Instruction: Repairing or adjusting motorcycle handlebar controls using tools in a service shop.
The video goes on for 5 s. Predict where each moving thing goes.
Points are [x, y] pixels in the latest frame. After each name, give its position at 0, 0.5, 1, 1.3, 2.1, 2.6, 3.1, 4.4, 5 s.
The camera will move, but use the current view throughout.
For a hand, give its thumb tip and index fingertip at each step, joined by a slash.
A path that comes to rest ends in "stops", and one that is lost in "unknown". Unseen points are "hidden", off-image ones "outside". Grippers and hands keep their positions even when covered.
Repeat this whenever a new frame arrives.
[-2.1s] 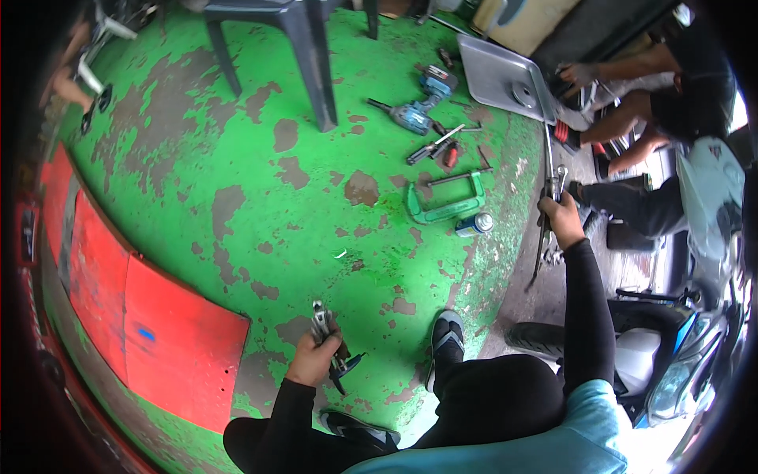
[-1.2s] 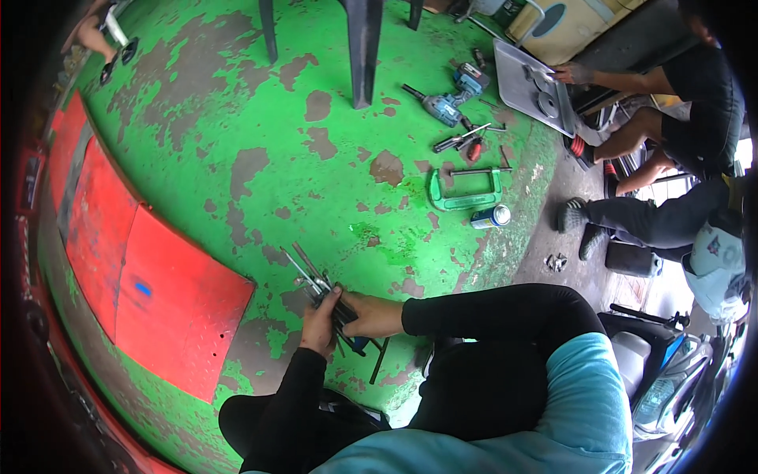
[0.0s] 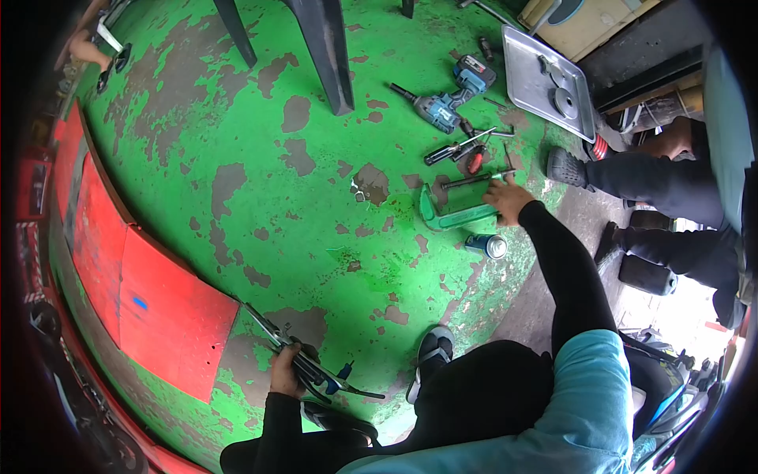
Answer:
bundle of wrenches and pliers: [302, 359] [295, 356] [283, 360] [297, 370] [292, 407] [292, 405] [292, 412] [166, 451] hidden
green C-clamp: [459, 207] [399, 176] [268, 325] [285, 331] [281, 377] [285, 376] [278, 381] [132, 417] hidden
screwdrivers and socket drivers: [464, 150] [464, 150] [464, 150] [464, 150] [455, 157] [504, 147] [495, 131] [556, 207] hidden
left hand: [295, 346]/[300, 347] [290, 345]/[294, 342] [264, 344]/[272, 321] [273, 349]/[286, 326] [271, 383]/[274, 368] [272, 389]/[275, 374] [270, 390]/[273, 376] [141, 437]/[139, 415] unknown
right hand: [500, 219]/[486, 201] [440, 199]/[442, 187] [320, 349]/[313, 322] [329, 356]/[324, 340] [470, 135]/[473, 155] [514, 127]/[506, 131] [494, 140]/[495, 129] [539, 239]/[556, 216] [394, 385]/[408, 342]

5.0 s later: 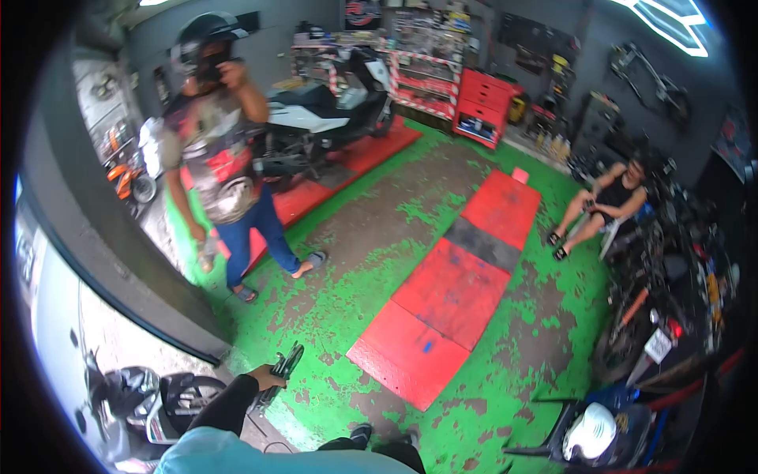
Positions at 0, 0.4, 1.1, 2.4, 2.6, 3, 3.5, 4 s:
bundle of wrenches and pliers: [272, 382] [256, 421] [239, 357] [334, 169] [349, 148] [384, 127] [428, 90] [463, 64]
green C-clamp: [287, 365] [262, 405] [248, 348] [336, 177] [353, 154] [386, 133] [429, 97] [464, 70]
screwdrivers and socket drivers: hidden hidden [435, 326] hidden hidden hidden [492, 149] hidden
left hand: [285, 385]/[278, 376] [268, 426]/[263, 430] [250, 361]/[251, 366] [331, 190]/[330, 194] [347, 165]/[342, 171] [378, 144]/[371, 148] [406, 132]/[400, 135] [451, 78]/[449, 79]
right hand: outside [490, 435]/[492, 429] [438, 343]/[442, 352] [449, 225]/[446, 229] [450, 211]/[447, 215] [473, 189]/[471, 193] [489, 167]/[488, 169] [485, 155]/[485, 158]

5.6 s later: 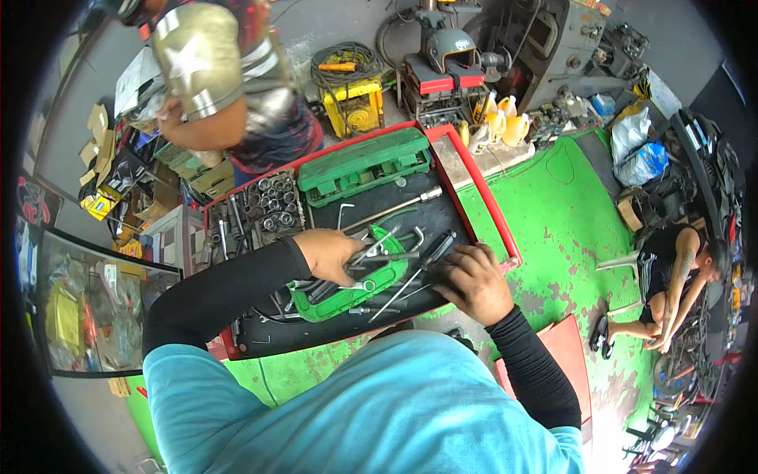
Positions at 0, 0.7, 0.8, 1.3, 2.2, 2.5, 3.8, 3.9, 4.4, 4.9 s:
bundle of wrenches and pliers: [355, 263] [433, 317] [433, 317] hidden hidden hidden hidden hidden hidden hidden
green C-clamp: [353, 284] [404, 308] [404, 308] hidden hidden hidden hidden hidden hidden hidden
left hand: [349, 287]/[355, 255] [342, 235]/[351, 209] [384, 239]/[392, 209] [512, 364]/[523, 356] outside outside outside outside outside outside
right hand: [443, 290]/[448, 272] [506, 374]/[516, 371] [494, 410]/[499, 410] outside outside outside outside outside unknown

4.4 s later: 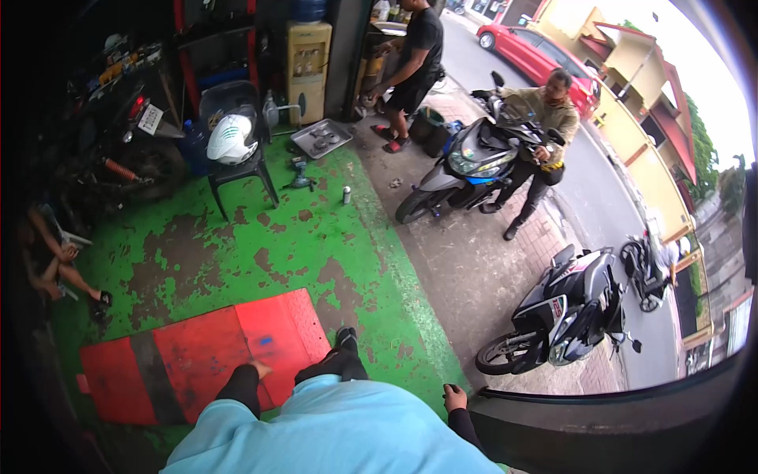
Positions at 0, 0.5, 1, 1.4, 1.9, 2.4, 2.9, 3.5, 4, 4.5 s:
blue cordless impact wrench: [300, 178] [300, 178] [300, 178] [300, 178] [300, 178] [300, 186] [304, 191] [299, 178] [229, 183] [158, 211]
pair of dark impact sockets: hidden hidden hidden hidden [310, 180] [311, 190] [337, 169] [329, 136] [234, 156] hidden
left hand: [278, 373]/[272, 370] [277, 265]/[270, 260] [277, 281]/[273, 286] [262, 221]/[259, 225] [293, 185]/[290, 188] [306, 190]/[293, 195] [310, 195]/[301, 206] [298, 184]/[304, 197] [228, 186]/[242, 199] [159, 217]/[175, 220]
right hand: [448, 383]/[448, 384] [448, 341]/[452, 344] [436, 213]/[438, 218] [377, 180]/[380, 184] [310, 195]/[320, 189] [312, 201]/[317, 196] [338, 179]/[338, 181] [332, 149]/[329, 151] [247, 161]/[230, 164] [169, 195]/[157, 196]

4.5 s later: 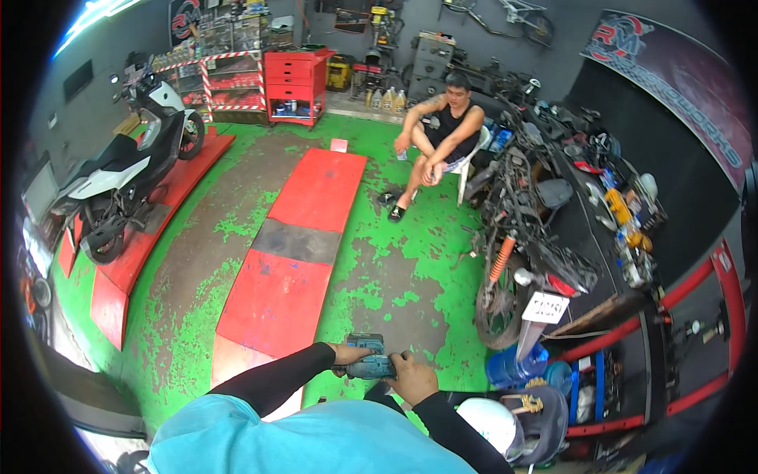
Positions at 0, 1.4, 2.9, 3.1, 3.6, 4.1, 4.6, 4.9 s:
blue cordless impact wrench: [368, 359] [357, 132] [340, 84] [334, 79] [329, 95] [326, 118] hidden hidden
dark impact socket: hidden hidden [272, 99] [265, 91] [266, 113] [268, 138] [287, 132] [287, 132]
left hand: [375, 351]/[363, 372] [353, 140]/[355, 156] [276, 96]/[274, 100] [269, 90]/[268, 93] [247, 125]/[247, 129] [275, 127]/[274, 132] [290, 123]/[289, 129] [289, 123]/[289, 128]
right hand: [387, 379]/[395, 360] [369, 150]/[360, 142] [344, 91]/[352, 92] [337, 86]/[344, 87] [331, 100]/[339, 101] [330, 117]/[338, 118] [320, 127]/[325, 129] [322, 128]/[324, 131]

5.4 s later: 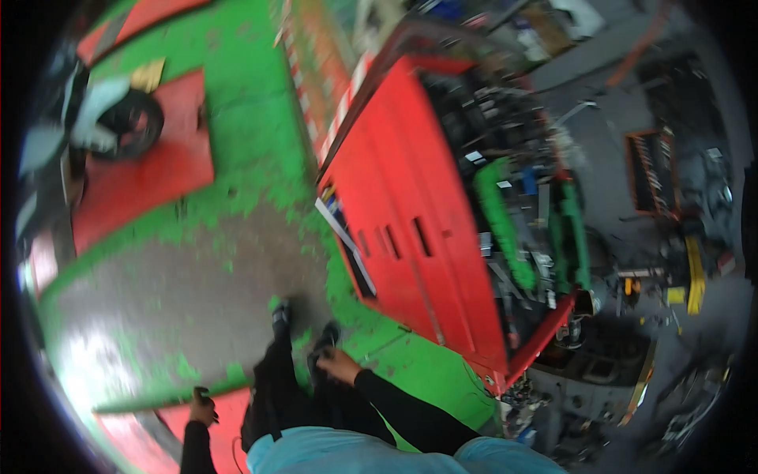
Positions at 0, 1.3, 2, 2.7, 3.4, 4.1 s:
pair of dark impact sockets: [320, 354] [593, 311] [575, 248] [562, 245] [572, 247] [565, 225]
dark impact socket: [201, 395] [586, 258] [575, 215] [568, 216] [563, 238] [571, 208]
left hand: [210, 405]/[205, 391] [574, 247]/[575, 245] [559, 211]/[578, 208] [569, 219]/[574, 220] [553, 243]/[562, 238] [558, 208]/[569, 208]
right hand: [319, 362]/[317, 354] [582, 295]/[577, 275] [561, 238]/[556, 248] [560, 238]/[559, 251] [559, 242]/[555, 256] [553, 218]/[551, 233]

